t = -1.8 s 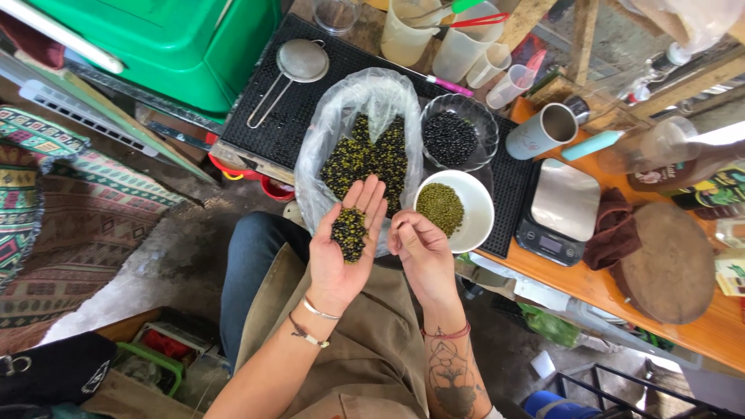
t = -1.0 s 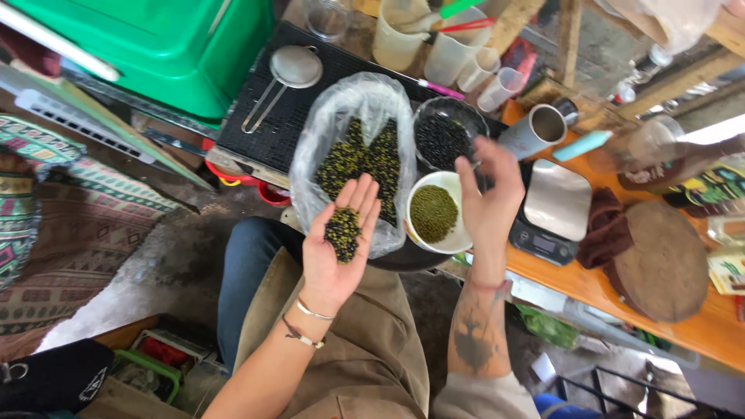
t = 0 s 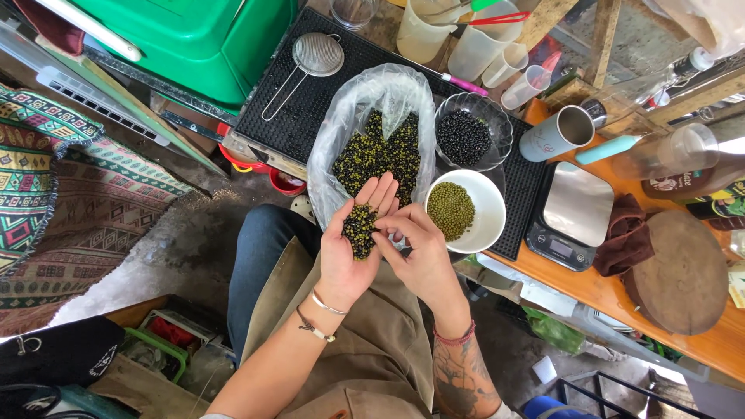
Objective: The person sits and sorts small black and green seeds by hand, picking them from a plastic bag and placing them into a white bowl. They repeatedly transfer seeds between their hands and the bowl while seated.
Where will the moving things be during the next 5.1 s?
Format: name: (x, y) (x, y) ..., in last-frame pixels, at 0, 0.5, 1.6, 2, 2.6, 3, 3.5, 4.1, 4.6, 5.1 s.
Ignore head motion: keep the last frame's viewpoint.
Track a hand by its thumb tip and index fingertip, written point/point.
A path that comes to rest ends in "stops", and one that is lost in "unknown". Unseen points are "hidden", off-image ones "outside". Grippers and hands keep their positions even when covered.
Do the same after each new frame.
right hand: (375, 235)/(375, 223) (379, 228)/(379, 222) (436, 212)/(431, 217) (374, 236)/(376, 225) (473, 168)/(477, 152) (372, 233)/(372, 220) (377, 233)/(378, 226) (443, 177)/(442, 167) (370, 235)/(371, 226) (472, 161)/(470, 153)

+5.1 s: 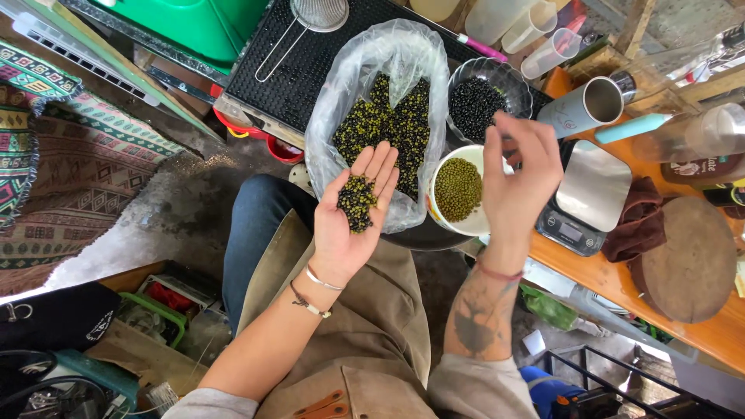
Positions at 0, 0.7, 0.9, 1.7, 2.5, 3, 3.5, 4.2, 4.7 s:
handful of mixed black and green seeds: (356, 201) (366, 208) (363, 207) (364, 214) (362, 223) (365, 211) (363, 208) (354, 213) (342, 214)
small bunch of black seeds: hidden hidden hidden hidden hidden hidden hidden (443, 172) (524, 102)
left hand: (348, 174)/(371, 148) (357, 179)/(383, 154) (356, 179)/(381, 150) (355, 181)/(385, 152) (356, 179)/(383, 154) (356, 180)/(384, 152) (353, 180)/(382, 153) (343, 183)/(371, 158) (331, 187)/(357, 158)
right hand: (490, 138)/(490, 129) (379, 231)/(375, 226) (424, 205)/(421, 200) (352, 215)/(354, 193) (357, 208)/(356, 199) (403, 180)/(403, 177) (428, 169)/(417, 162) (451, 171)/(427, 131) (527, 103)/(519, 61)

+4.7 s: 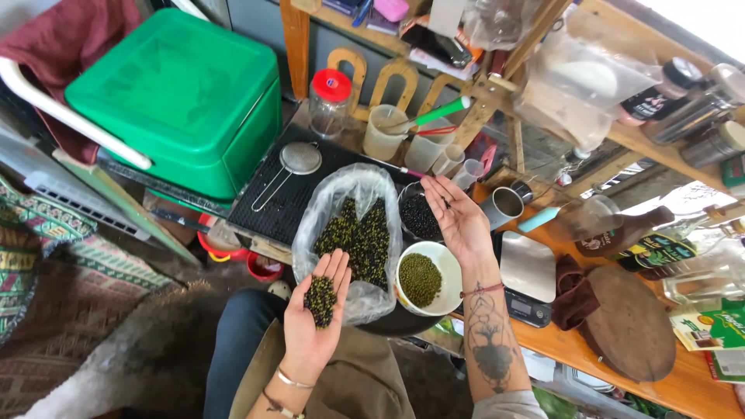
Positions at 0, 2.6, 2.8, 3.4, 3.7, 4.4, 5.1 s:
handful of mixed black and green seeds: (320, 299) (299, 301) (302, 304) (299, 303) (306, 300) (345, 287) (341, 290)
left hand: (310, 276)/(329, 253) (284, 276)/(305, 248) (280, 276)/(311, 253) (284, 277)/(305, 250) (291, 274)/(316, 247) (334, 263)/(353, 238) (328, 268)/(348, 246)
right hand: (446, 204)/(436, 178) (377, 359)/(367, 349) (321, 297)/(312, 293) (312, 305)/(304, 291) (318, 302)/(310, 285) (345, 285)/(342, 277) (410, 243)/(402, 240)

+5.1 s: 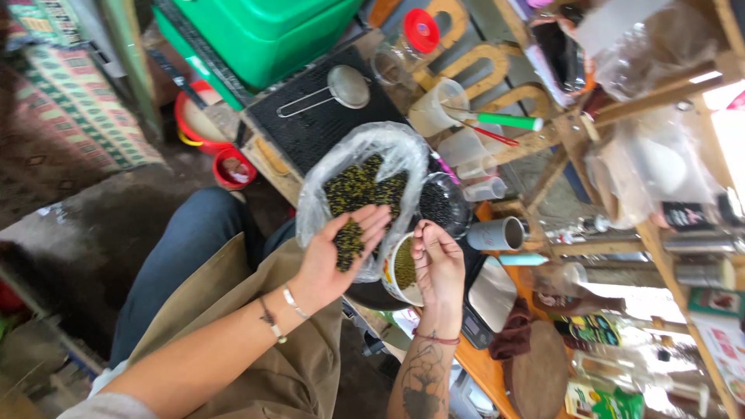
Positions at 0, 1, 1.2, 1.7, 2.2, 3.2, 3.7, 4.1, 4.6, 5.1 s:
right hand: (427, 231)/(420, 224) (464, 219)/(461, 200) (462, 235)/(456, 213) (390, 261)/(388, 245) (352, 265)/(359, 244) (453, 224)/(457, 218) (356, 256)/(362, 241) (349, 257)/(357, 241) (353, 252)/(354, 244) (365, 246)/(363, 236)

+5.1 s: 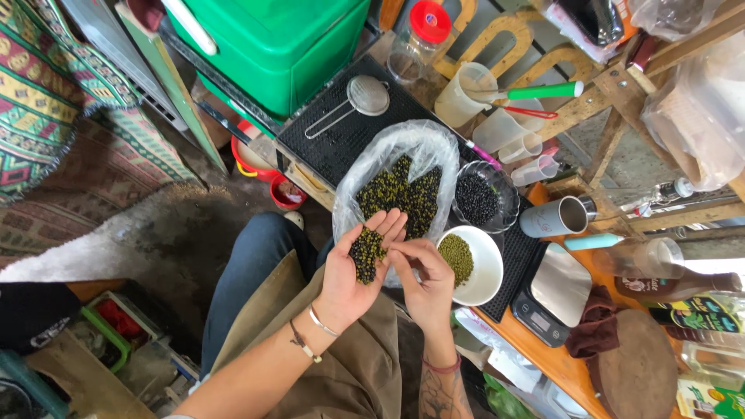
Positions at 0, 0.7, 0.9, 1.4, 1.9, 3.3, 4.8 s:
right hand: (393, 251)/(389, 241) (450, 262)/(464, 250) (459, 271)/(476, 261) (513, 237)/(535, 230) (455, 245)/(464, 236) (479, 232)/(477, 226) (505, 215)/(505, 205)

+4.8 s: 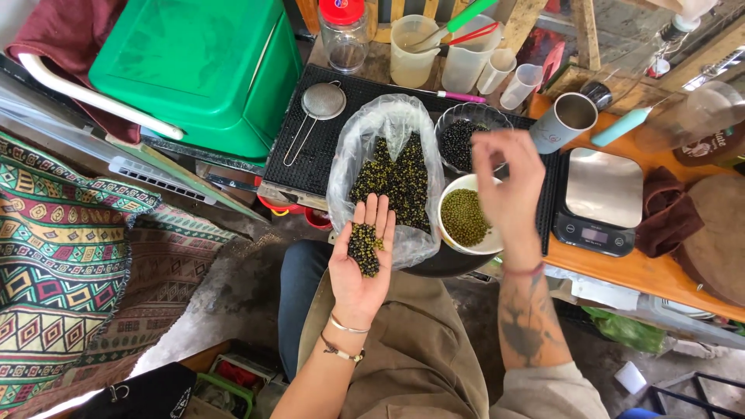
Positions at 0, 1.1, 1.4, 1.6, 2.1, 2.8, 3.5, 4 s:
left hand: (351, 224)/(362, 199) (355, 227)/(369, 202) (356, 227)/(369, 203) (357, 227)/(370, 203) (361, 226)/(374, 202) (360, 227)/(375, 203) (363, 229)/(375, 204) (363, 233)/(375, 209)
right hand: (477, 151)/(470, 142) (378, 246)/(376, 237) (380, 242)/(377, 236) (385, 240)/(382, 235) (485, 157)/(482, 151) (382, 241)/(378, 232) (414, 217)/(412, 215) (504, 153)/(506, 146)

